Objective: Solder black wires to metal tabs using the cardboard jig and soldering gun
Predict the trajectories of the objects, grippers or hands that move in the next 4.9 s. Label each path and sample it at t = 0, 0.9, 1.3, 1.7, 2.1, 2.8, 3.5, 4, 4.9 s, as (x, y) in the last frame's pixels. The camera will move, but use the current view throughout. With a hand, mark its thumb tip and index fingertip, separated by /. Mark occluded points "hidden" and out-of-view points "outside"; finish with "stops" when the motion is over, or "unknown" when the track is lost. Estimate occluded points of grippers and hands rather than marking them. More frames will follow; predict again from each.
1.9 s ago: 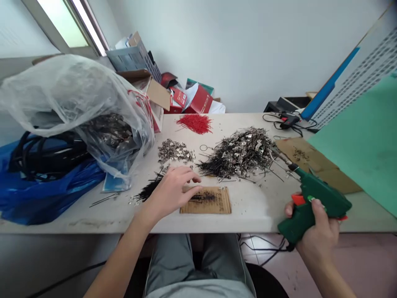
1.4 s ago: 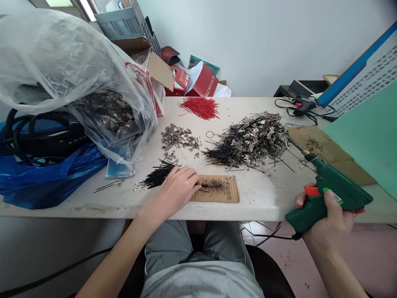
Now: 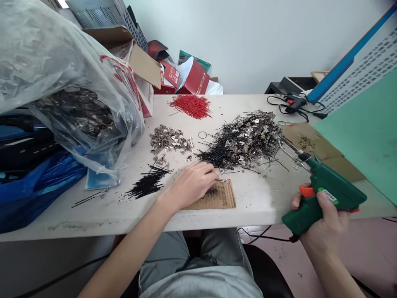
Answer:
green soldering gun: (324, 191) (310, 221) (290, 219) (294, 218) (294, 219) (296, 221) stops
right hand: (317, 193)/(316, 186) (296, 223)/(290, 212) (281, 219)/(274, 222) (284, 222)/(288, 237) (284, 222)/(289, 243) (280, 219)/(278, 237) (282, 224)/(291, 246) (287, 229)/(309, 257) (285, 226)/(311, 259)

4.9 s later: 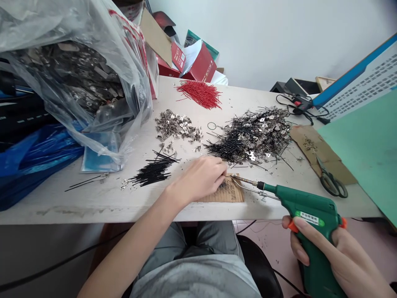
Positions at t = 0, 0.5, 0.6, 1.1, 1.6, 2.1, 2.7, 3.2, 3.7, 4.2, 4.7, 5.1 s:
green soldering gun: (308, 216) (307, 217) (306, 217) (303, 221) (300, 220) (300, 221) (300, 222) (300, 223) (294, 230) (297, 240) (357, 190) (337, 181)
small silver metal tab: (234, 175) (234, 175) (234, 175) (234, 175) (234, 175) (234, 175) (234, 175) (234, 175) (234, 175) (234, 175) (235, 173) (246, 172)
left hand: (224, 174)/(222, 179) (224, 174)/(221, 179) (224, 174)/(221, 179) (225, 174)/(222, 177) (226, 173)/(222, 178) (226, 173)/(223, 177) (228, 173)/(224, 177) (228, 173)/(224, 177) (228, 173)/(225, 177) (227, 173)/(225, 178) (223, 173)/(225, 178) (226, 168)/(228, 171)
right hand: (295, 220)/(316, 250) (291, 217)/(308, 251) (293, 217)/(309, 253) (291, 221)/(300, 247) (292, 214)/(295, 241) (292, 220)/(293, 243) (290, 220)/(289, 237) (289, 218)/(281, 231) (281, 227)/(283, 252) (283, 237)/(276, 237) (343, 187)/(344, 181) (341, 175)/(329, 171)

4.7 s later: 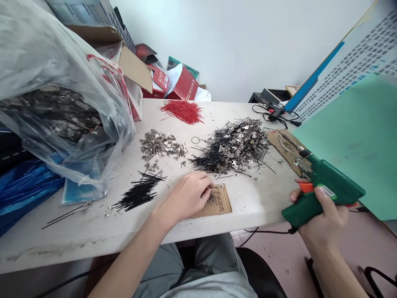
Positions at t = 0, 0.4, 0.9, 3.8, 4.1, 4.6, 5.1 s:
green soldering gun: (324, 189) (311, 181) (315, 181) hidden (313, 181) stops
small silver metal tab: hidden hidden hidden (192, 181) (207, 193) stops
left hand: (209, 187)/(211, 192) (209, 182)/(211, 185) (227, 136)/(231, 130) (189, 184)/(191, 187) (205, 194)/(205, 196) (208, 195)/(204, 190) (202, 182)/(211, 180)
right hand: (312, 187)/(313, 182) (312, 176)/(304, 172) (312, 175)/(306, 172) unknown

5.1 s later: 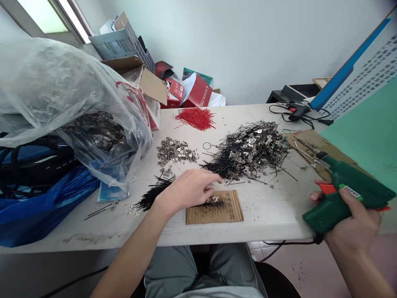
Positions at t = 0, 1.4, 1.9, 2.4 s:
left hand: (212, 188)/(221, 185) (215, 111)/(211, 121) (218, 125)/(212, 133) (222, 117)/(224, 97)

